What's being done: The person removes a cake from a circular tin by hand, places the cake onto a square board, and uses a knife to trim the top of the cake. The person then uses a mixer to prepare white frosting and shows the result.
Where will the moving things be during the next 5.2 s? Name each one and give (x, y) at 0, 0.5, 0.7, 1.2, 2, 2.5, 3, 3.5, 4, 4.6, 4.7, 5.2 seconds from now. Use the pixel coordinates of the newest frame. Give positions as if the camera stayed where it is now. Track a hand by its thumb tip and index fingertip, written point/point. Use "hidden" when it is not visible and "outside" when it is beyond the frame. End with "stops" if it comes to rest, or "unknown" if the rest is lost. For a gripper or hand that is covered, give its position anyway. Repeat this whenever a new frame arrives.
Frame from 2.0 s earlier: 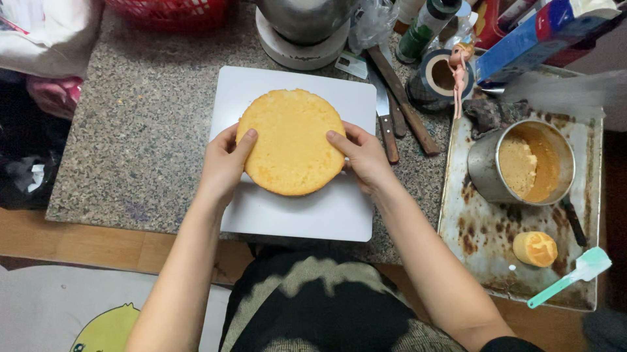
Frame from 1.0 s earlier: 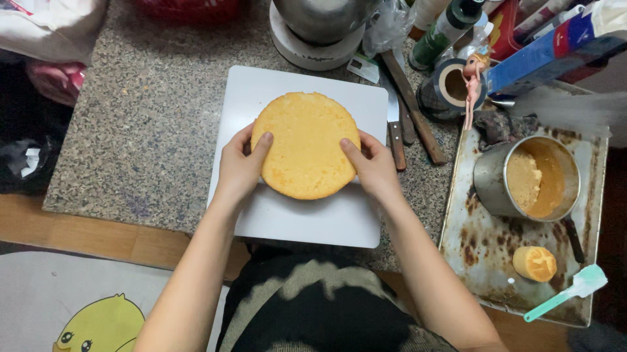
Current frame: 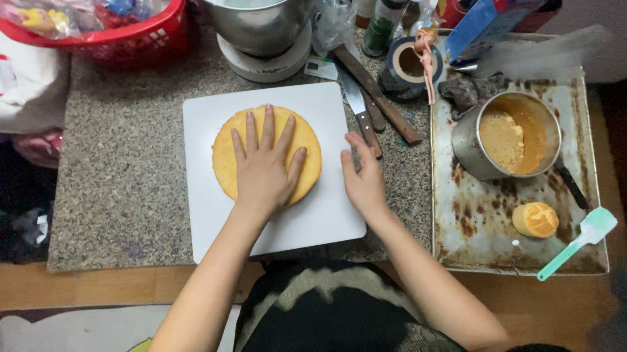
round yellow sponge cake: (266, 157) (263, 153) (264, 153) (265, 158) (239, 152) stops
white square cake board: (271, 170) (278, 165) (280, 165) (286, 169) (437, 120) stops
long serrated knife with black handle: (566, 178) (566, 178) (566, 178) (566, 178) (566, 178) (545, 163) (565, 153) (603, 191) outside (542, 157) (519, 154) (466, 158)
round metal cake tin: (508, 137) (508, 137) (508, 137) (508, 137) (508, 137) (508, 137) (508, 137) (508, 151) (560, 107) (545, 83) stops
dark patterned cloth: (468, 92) (468, 92) (468, 92) (468, 92) (468, 92) (468, 92) (468, 92) (468, 92) (468, 92) (467, 131) (470, 157) (461, 155)
left hand: (302, 152)/(290, 118) (312, 145)/(301, 110) (314, 145)/(301, 110) (310, 147)/(294, 114) (329, 162)/(320, 172) (421, 177)/(430, 168) (442, 206)/(446, 197) (479, 165)/(459, 173) (538, 122)/(534, 132) (483, 123)/(469, 111) (475, 133)/(462, 129) (465, 133)/(460, 146)
right hand: (345, 152)/(347, 137) (356, 160)/(359, 140) (354, 159)/(357, 140) (349, 165)/(349, 146) (408, 151)/(398, 150) (564, 181)/(570, 177) (572, 190)/(590, 188) (562, 235)/(565, 238) (579, 251)/(587, 254) (524, 223)/(511, 213) (501, 216)/(487, 208) (470, 215)/(461, 212)

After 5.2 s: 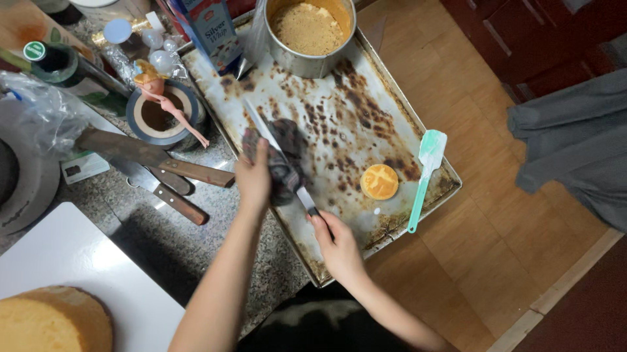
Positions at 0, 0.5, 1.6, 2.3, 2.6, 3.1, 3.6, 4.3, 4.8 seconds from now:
round yellow sponge cake: (51, 324) (51, 324) (51, 324) (51, 324) (51, 324) (51, 324) (51, 324) (84, 313) (81, 316)
white square cake board: (71, 293) (71, 293) (71, 293) (71, 293) (71, 293) (71, 293) (71, 293) outside outside
long serrated knife with black handle: (282, 161) (308, 150) (435, 141) (379, 121) (363, 139) (332, 139) (159, 217) (103, 302) (120, 304)
dark patterned cloth: (279, 158) (317, 181) (343, 119) (267, 103) (268, 101) (257, 86) (263, 91) stops
left hand: (263, 141)/(272, 152) (313, 160)/(313, 159) (349, 143)/(356, 113) (282, 116)/(256, 96) (289, 125)/(270, 97) (265, 100)/(246, 76) (78, 345)/(50, 324) (74, 324)/(27, 304) (69, 317)/(19, 304)
right hand: (315, 220)/(310, 218) (334, 219)/(330, 213) (412, 220)/(401, 217) (375, 212)/(365, 209) (364, 220)/(354, 218) (346, 222)/(336, 217) (230, 267)/(228, 249) (195, 325)/(185, 296) (208, 320)/(196, 298)

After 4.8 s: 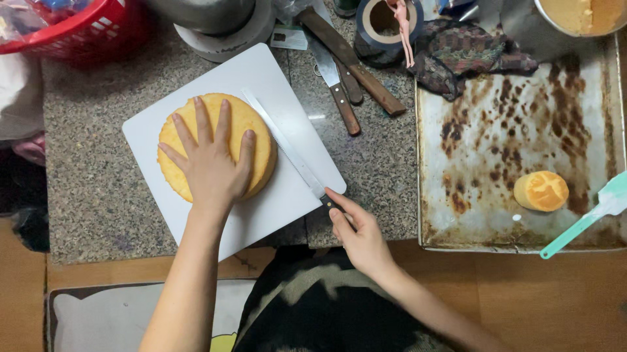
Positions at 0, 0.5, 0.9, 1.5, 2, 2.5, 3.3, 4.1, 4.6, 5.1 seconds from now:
round yellow sponge cake: (218, 149) (217, 150) (218, 148) (215, 151) (209, 144) (214, 147) (214, 144) (232, 141) stops
white square cake board: (233, 156) (227, 154) (221, 155) (209, 166) (213, 161) (220, 161) (247, 151) stops
long serrated knife with black handle: (291, 152) (278, 164) (267, 170) (254, 197) (236, 203) (216, 216) (177, 205) (307, 100) (472, 165) (469, 116)
left hand: (251, 136)/(225, 103) (248, 134)/(220, 102) (242, 134)/(213, 104) (165, 149)/(121, 130) (165, 197)/(140, 181) (166, 199)/(141, 182) (159, 210)/(143, 183) (150, 210)/(113, 188) (218, 178)/(192, 160) (122, 139)/(110, 122)
right hand: (330, 214)/(325, 191) (317, 207)/(313, 196) (294, 196)/(291, 187) (290, 225)/(286, 214) (268, 230)/(265, 216) (241, 232)/(241, 219) (231, 245)/(231, 229) (329, 194)/(335, 183) (451, 208)/(460, 204) (384, 149)/(392, 134)

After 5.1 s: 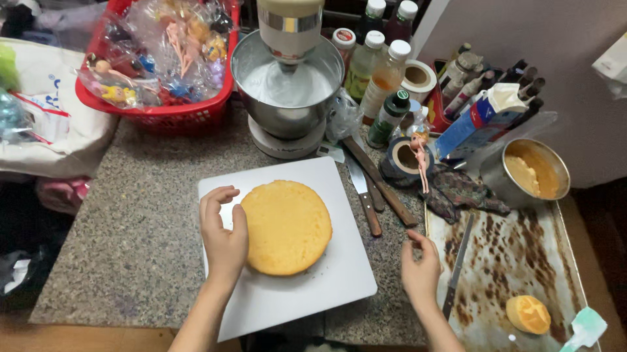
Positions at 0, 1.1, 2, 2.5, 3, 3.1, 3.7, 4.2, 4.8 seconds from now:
cream stand mixer head with whisk: (290, 24) (290, 24) (290, 24) (290, 24) outside outside outside outside outside
left hand: (238, 208)/(235, 194) (337, 106)/(333, 89) (297, 126)/(288, 111) (260, 139)/(259, 136) (234, 91)/(238, 91) (235, 75)/(241, 78) (280, 42)/(281, 48) (273, 31)/(272, 41) (265, 49)/(264, 56)
right hand: (408, 245)/(413, 234) (326, 69)/(317, 72) (377, 72)/(358, 77) (357, 91)/(357, 86) (282, 34)/(338, 25) (278, 32)/(336, 26) (268, 22)/(326, 3) outside outside

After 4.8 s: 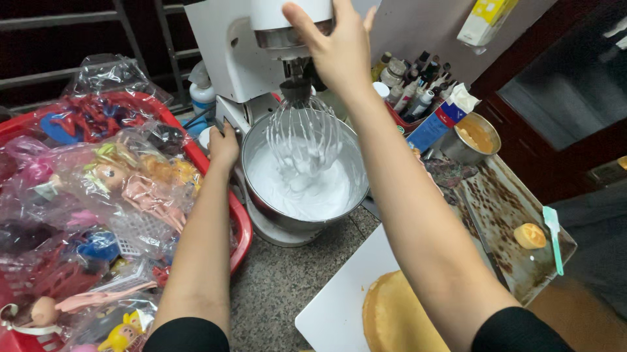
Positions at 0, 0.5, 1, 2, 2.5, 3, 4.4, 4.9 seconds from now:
round yellow sponge cake: (404, 317) (404, 317) (404, 317) (404, 317) (404, 317) (404, 317) (404, 317) (400, 295)
white square cake board: (382, 308) (382, 308) (382, 308) (382, 308) (382, 308) (382, 308) (388, 311) (360, 300)
steel mixing bowl of white frosting: (304, 174) (312, 169) (327, 164) (411, 172) (495, 206) outside outside outside
cream stand mixer head with whisk: (289, 20) (292, 44) (292, 44) (292, 44) (292, 44) (292, 44) hidden hidden
left hand: (229, 123)/(222, 129) (228, 123)/(242, 135) (242, 143)/(263, 127) (317, 190)/(343, 184) (368, 234)/(397, 204) outside outside outside
right hand: (289, 14)/outside (368, 214)/(384, 164) (372, 203)/(375, 142) (426, 125)/(425, 120) (583, 180)/(542, 118) outside/(429, 240) (484, 268)/(475, 259) (474, 284)/(464, 274)

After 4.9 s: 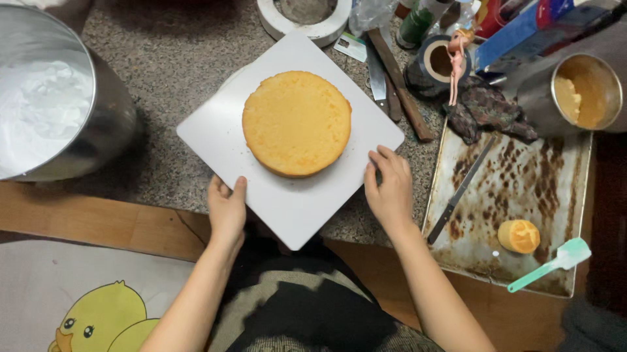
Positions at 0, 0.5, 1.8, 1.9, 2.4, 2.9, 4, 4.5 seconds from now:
round yellow sponge cake: (297, 123) (288, 135) outside outside outside outside outside outside
white square cake board: (291, 140) (287, 149) outside outside outside outside outside outside
left hand: (242, 177)/(229, 166) (215, 137)/(210, 125) outside outside outside outside outside outside
right hand: (372, 167)/(373, 154) (364, 177)/(371, 169) outside outside outside outside outside outside

